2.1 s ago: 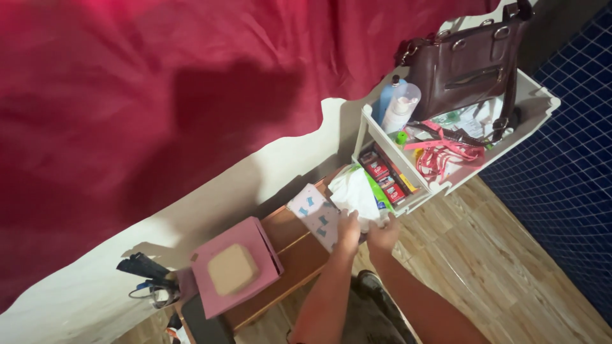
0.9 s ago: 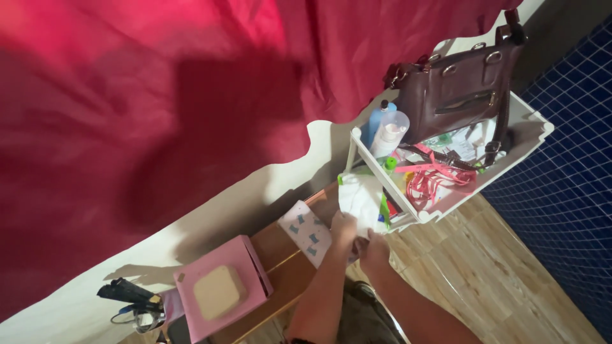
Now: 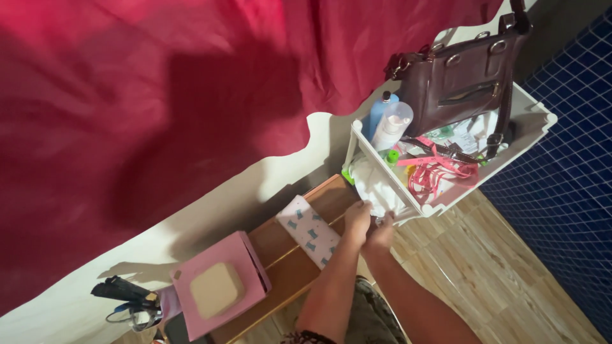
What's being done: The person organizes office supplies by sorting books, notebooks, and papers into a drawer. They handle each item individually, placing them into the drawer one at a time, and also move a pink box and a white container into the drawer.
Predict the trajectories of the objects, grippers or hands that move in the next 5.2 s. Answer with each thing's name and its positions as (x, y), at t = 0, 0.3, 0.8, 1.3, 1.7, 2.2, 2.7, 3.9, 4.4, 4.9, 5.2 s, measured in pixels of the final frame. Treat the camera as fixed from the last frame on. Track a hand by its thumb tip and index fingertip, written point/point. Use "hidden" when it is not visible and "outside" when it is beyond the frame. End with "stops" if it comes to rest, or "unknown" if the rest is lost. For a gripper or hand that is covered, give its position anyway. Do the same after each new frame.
pale pink pouch with blue prints: (311, 231) (311, 231) (311, 231) (313, 227) (320, 248) (334, 291) outside (287, 324) (269, 317) (266, 310) (266, 299)
left hand: (368, 203)/(372, 205) (372, 208)/(374, 212) (341, 220)/(339, 213) (324, 242)/(317, 236) (311, 263)/(306, 258) (326, 315)/(324, 306) outside (291, 340)/(290, 331) (273, 332)/(266, 325) (260, 318)/(254, 307) (262, 308)/(257, 302)
right hand: (390, 212)/(375, 208) (385, 214)/(376, 214) (362, 224)/(359, 219) (336, 248)/(344, 227) (336, 266)/(336, 256) (352, 309)/(349, 296) outside (306, 333)/(301, 323) (284, 321)/(282, 311) (284, 293)/(285, 292) (284, 282)/(284, 280)

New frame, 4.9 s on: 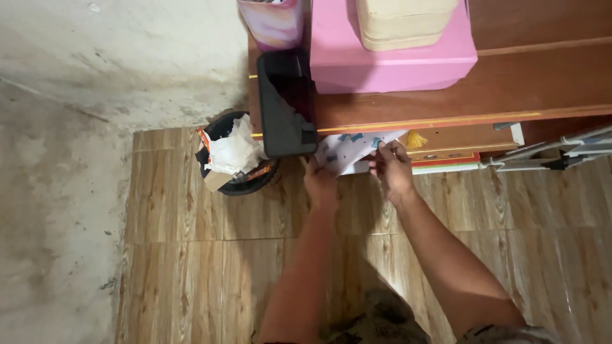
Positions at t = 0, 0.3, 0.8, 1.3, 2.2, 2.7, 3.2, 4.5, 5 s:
pink box: (390, 38) (390, 38) (390, 38) (390, 38) (390, 38) (390, 38) (390, 38) (390, 38) outside
cream square container: (405, 19) (405, 19) (405, 19) (405, 19) (405, 19) outside outside (511, 17) (511, 17)
left hand: (327, 166)/(323, 150) (327, 164)/(321, 156) (333, 139)/(331, 136) (336, 149)/(337, 137) outside outside outside (434, 75)/(429, 75) (293, 31)/(242, 30)
right hand: (382, 144)/(382, 145) (382, 137)/(382, 134) (374, 129)/(363, 134) (376, 139)/(366, 139) outside outside outside (525, 61)/(544, 55) (420, 21)/(438, 6)

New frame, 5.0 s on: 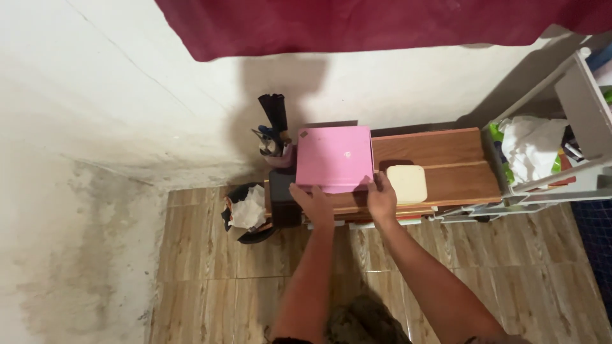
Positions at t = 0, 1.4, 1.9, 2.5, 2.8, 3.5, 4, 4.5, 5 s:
pink box: (335, 159) (344, 191) (348, 194) (347, 243) (349, 270) (349, 221) (341, 198) (344, 189) (346, 186)
left hand: (312, 187)/(287, 184) (321, 215)/(311, 208) (324, 213)/(323, 216) (320, 266)/(315, 260) (322, 293)/(317, 286) (329, 236)/(326, 233) (317, 205)/(317, 198) (325, 197)/(324, 194) (325, 197)/(325, 189)
right hand: (372, 180)/(382, 170) (379, 210)/(388, 215) (374, 212)/(370, 213) (372, 266)/(369, 258) (375, 294)/(371, 285) (371, 234)/(368, 229) (356, 199)/(355, 196) (355, 195)/(353, 193) (352, 196)/(353, 185)

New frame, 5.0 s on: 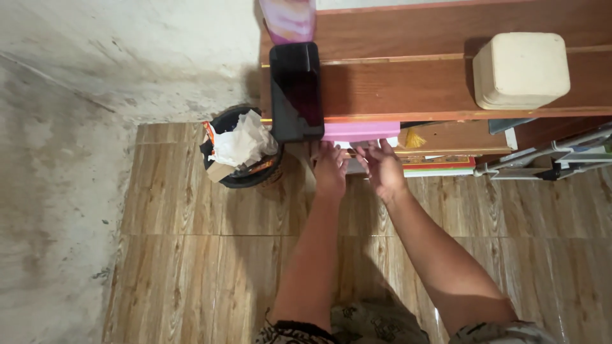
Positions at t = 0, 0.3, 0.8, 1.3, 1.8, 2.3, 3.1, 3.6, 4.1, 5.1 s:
pink box: (361, 130) (359, 131) (353, 172) stops
cream square container: (522, 70) (522, 70) (522, 70) (522, 70) (522, 70) (522, 70) (576, 115) (532, 146) (453, 227) (324, 173)
left hand: (327, 148)/(328, 138) (336, 153)/(331, 142) (338, 169)/(331, 156) (345, 216)/(342, 198) (359, 252)/(352, 229) (428, 219)/(412, 198) (485, 154)/(474, 139) (457, 173)/(443, 159) (413, 239)/(407, 214) (330, 183)/(325, 168)
right hand: (371, 144)/(372, 129) (372, 150)/(377, 137) (379, 173)/(384, 158) (374, 220)/(377, 200) (409, 255)/(411, 233) (494, 222)/(495, 204) (535, 139)/(521, 130) (505, 170)/(504, 165) (449, 231)/(454, 221) (349, 163)/(357, 165)

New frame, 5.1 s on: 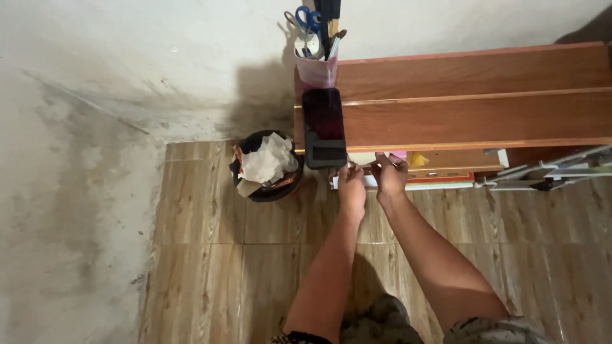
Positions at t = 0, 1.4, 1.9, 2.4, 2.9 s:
left hand: (360, 170)/(355, 158) (342, 212)/(336, 196) (335, 252)/(332, 226) (339, 274)/(334, 241) (403, 268)/(396, 234)
right hand: (378, 152)/(385, 154) (372, 201)/(373, 188) (385, 234)/(387, 218) (401, 254)/(399, 231) (476, 256)/(468, 232)

